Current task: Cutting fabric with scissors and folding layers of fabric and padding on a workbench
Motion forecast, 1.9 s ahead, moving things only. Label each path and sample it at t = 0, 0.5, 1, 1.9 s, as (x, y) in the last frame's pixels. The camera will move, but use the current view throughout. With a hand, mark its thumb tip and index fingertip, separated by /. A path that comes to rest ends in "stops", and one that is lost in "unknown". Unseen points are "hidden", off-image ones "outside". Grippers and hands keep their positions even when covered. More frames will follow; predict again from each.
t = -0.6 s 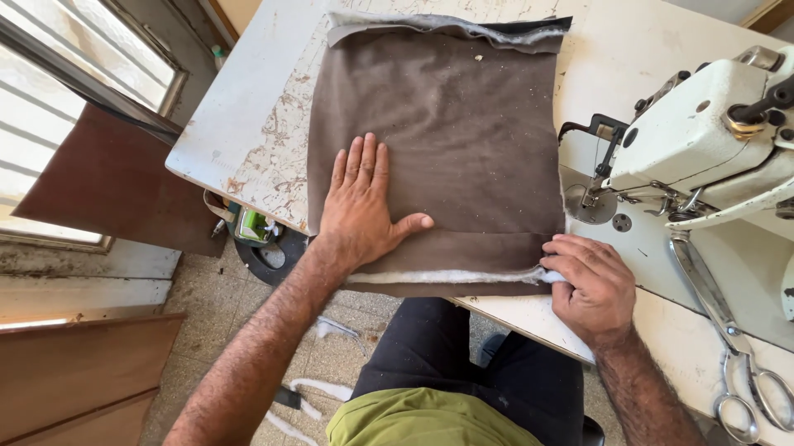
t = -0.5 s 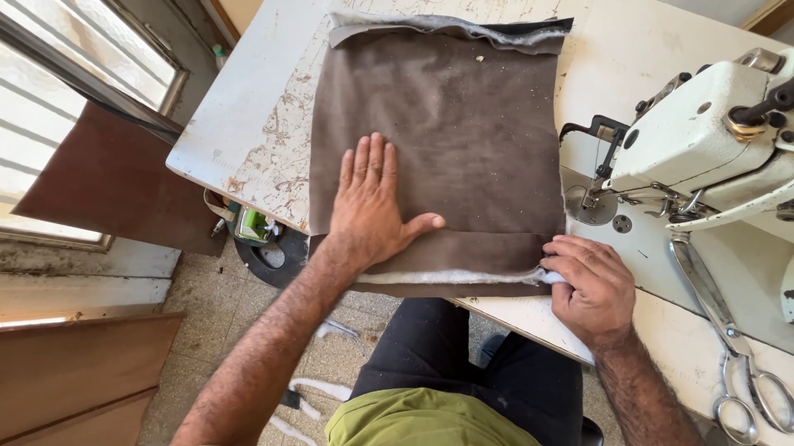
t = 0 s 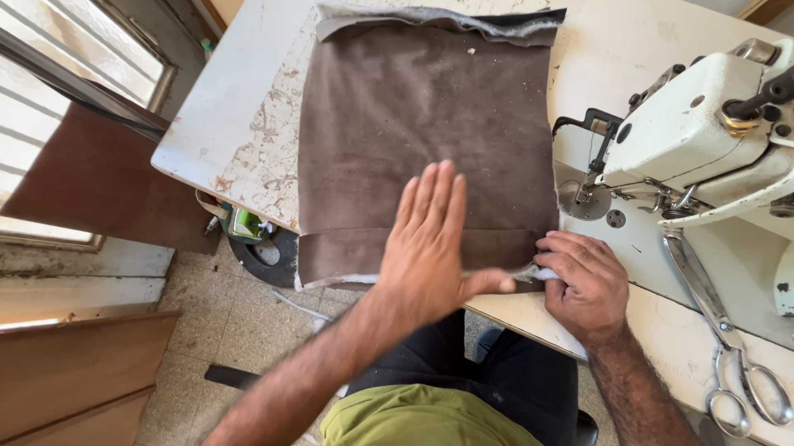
left hand: (511, 286)/(453, 179) (551, 358)/(503, 246) (487, 286)/(494, 233) (332, 265)/(324, 242)
right hand: (559, 266)/(537, 259) (562, 268)/(537, 259) (562, 260)/(549, 259) (564, 262)/(571, 239)

